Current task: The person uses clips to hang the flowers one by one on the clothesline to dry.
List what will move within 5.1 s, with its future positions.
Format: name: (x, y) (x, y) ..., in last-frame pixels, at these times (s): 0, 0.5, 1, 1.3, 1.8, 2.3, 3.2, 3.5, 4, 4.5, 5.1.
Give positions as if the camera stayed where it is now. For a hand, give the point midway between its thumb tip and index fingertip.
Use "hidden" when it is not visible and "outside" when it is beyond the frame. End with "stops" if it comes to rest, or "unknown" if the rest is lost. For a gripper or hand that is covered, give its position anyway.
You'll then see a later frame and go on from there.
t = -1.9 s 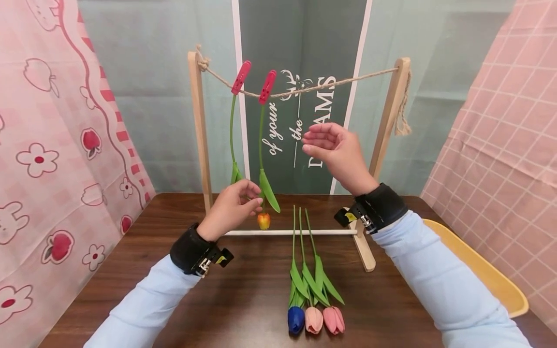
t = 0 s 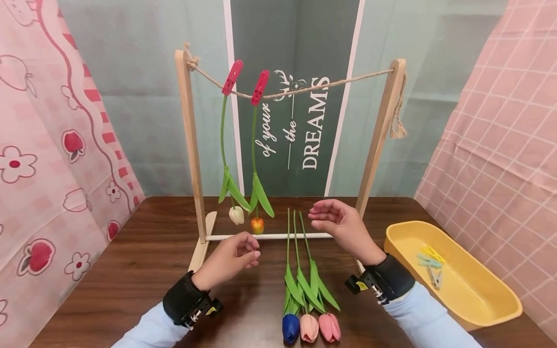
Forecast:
gray clothespin: (433, 278) (433, 278) (433, 278) (433, 278) (433, 278) (433, 278) (437, 277) (437, 277) (437, 270) (423, 249) (375, 227)
right hand: (319, 218) (336, 233) (380, 238) (414, 245) (439, 256) (445, 271) (441, 275) (441, 272) (443, 269) (428, 250) (381, 225)

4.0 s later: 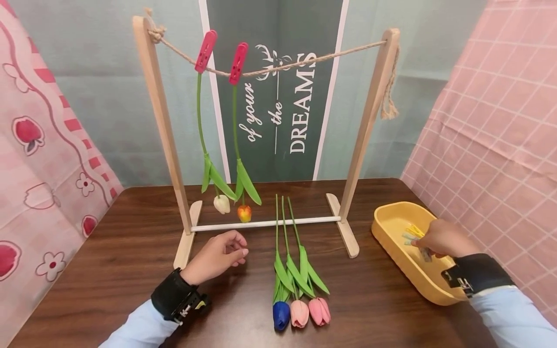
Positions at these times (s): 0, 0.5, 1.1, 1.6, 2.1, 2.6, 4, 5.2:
blue tulip: (278, 267) (278, 267) (278, 267) (278, 267) (278, 267) (278, 266) (276, 262) (282, 240)
gray clothespin: (425, 252) (412, 234) (365, 214) (339, 215) (328, 213) (322, 215) (320, 213) (318, 138)
left hand: (251, 254) (251, 253) (252, 252) (264, 246) (277, 241) (282, 237) (286, 238) (296, 208)
right hand: (430, 251) (416, 234) (371, 211) (344, 214) (332, 212) (326, 214) (323, 213) (324, 132)

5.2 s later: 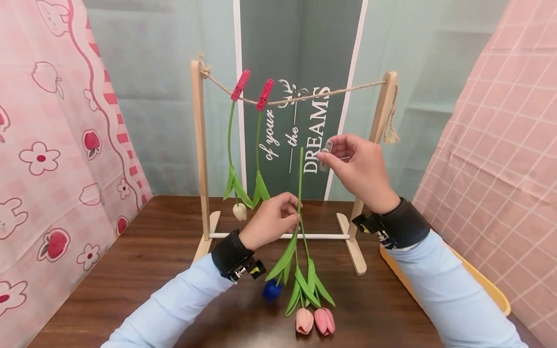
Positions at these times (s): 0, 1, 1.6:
blue tulip: (292, 244) (291, 195) (290, 181)
gray clothespin: (326, 155) (312, 101) (300, 83)
left hand: (306, 214) (302, 181) (298, 169)
right hand: (331, 150) (317, 94) (304, 75)

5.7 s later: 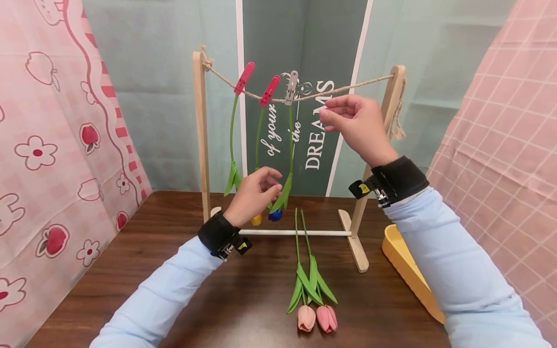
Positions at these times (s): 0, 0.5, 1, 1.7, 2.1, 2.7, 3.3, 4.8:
left hand: (287, 183) (286, 195) (287, 207) (292, 222) (291, 230) (293, 238) (293, 243) (291, 246)
right hand: (328, 108) (332, 137) (333, 160) (337, 186) (337, 198) (338, 212) (346, 218) (424, 237)

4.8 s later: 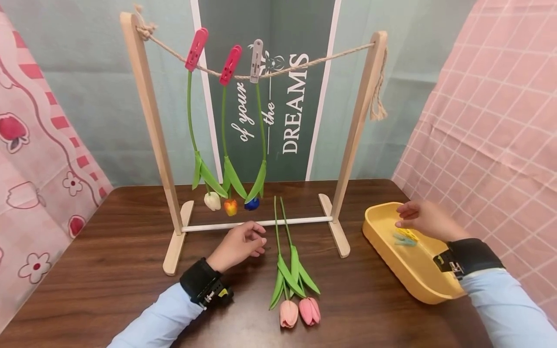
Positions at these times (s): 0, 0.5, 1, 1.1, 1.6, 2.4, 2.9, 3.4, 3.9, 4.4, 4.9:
light blue clothespin: (405, 240) (405, 240) (397, 239) (397, 239) (397, 239) (403, 223) (391, 214) (372, 219) (364, 224) (359, 222) (350, 207)
left hand: (270, 241) (270, 241) (270, 242) (270, 242) (271, 242) (280, 244) (284, 242) (286, 245) (287, 250) (284, 241) (287, 231)
right hand: (404, 221) (405, 240) (405, 245) (405, 245) (404, 247) (403, 226) (390, 214) (369, 220) (358, 222) (353, 218) (348, 199)

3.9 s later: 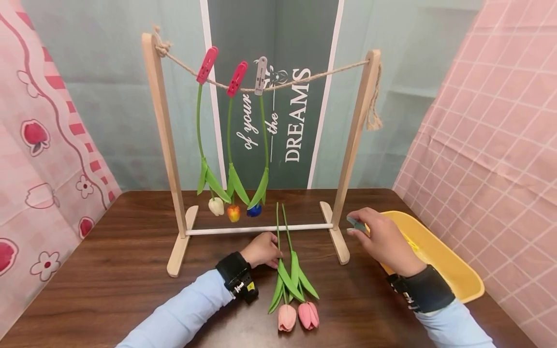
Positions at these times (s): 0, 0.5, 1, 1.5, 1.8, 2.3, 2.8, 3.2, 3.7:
pale peach-pink tulip: (282, 268) (279, 265) (280, 259) (283, 246) (285, 237) (285, 217) (286, 200) (287, 190) (286, 184)
light blue clothespin: (357, 224) (351, 219) (344, 202) (336, 171) (331, 150) (326, 117) (317, 91) (307, 74) (296, 63)
left hand: (287, 254) (285, 245) (288, 235) (292, 224) (294, 218) (295, 199) (296, 182) (296, 173) (294, 167)
right hand: (356, 228) (351, 223) (346, 204) (342, 172) (337, 151) (334, 109) (327, 78) (317, 55) (306, 46)

